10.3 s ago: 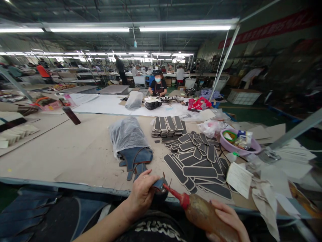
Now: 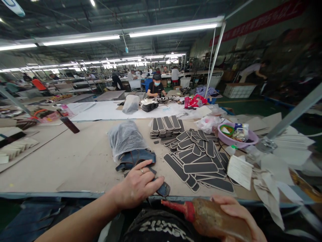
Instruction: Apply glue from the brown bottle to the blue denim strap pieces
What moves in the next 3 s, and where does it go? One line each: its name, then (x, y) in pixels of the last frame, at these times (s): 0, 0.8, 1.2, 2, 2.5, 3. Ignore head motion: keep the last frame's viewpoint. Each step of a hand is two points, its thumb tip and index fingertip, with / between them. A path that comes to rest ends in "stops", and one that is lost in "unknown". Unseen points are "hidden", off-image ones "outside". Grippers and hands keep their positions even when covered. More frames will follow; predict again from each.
brown glue bottle with red nozzle: (214, 218) (207, 221) (209, 207) (203, 202) (208, 199) (200, 194)
blue denim strap piece: (155, 187) (156, 187) (156, 186) (155, 187) (145, 184) (157, 162)
left hand: (155, 183)/(163, 181) (154, 184)/(163, 182) (154, 184)/(163, 181) (152, 185)/(161, 182) (148, 163)/(154, 160) (159, 135)/(160, 133)
right hand: (228, 235)/(225, 212) (220, 235)/(216, 210) (213, 215)/(214, 199) (208, 211)/(209, 196) (215, 204)/(212, 190) (212, 190)/(197, 178)

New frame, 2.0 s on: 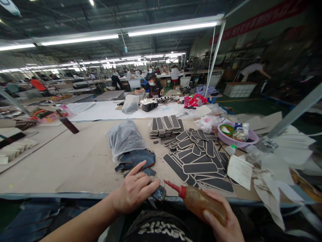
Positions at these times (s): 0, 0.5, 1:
brown glue bottle with red nozzle: (202, 204) (207, 200) (199, 196)
blue denim strap piece: (153, 190) (142, 186) (155, 163)
left hand: (150, 187)/(159, 184) (146, 164)/(153, 161) (157, 136)/(158, 134)
right hand: (207, 213)/(209, 197) (214, 205)/(212, 192) (211, 192)/(196, 179)

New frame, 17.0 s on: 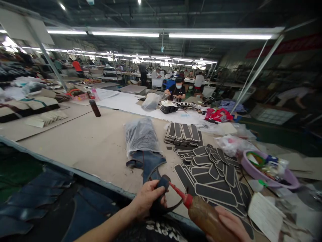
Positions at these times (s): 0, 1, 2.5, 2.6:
blue denim strap piece: (158, 200) (157, 211) (167, 203) (167, 199)
left hand: (166, 188)/(165, 192) (166, 195)/(165, 200) (171, 202)/(173, 209) (165, 199)/(176, 200)

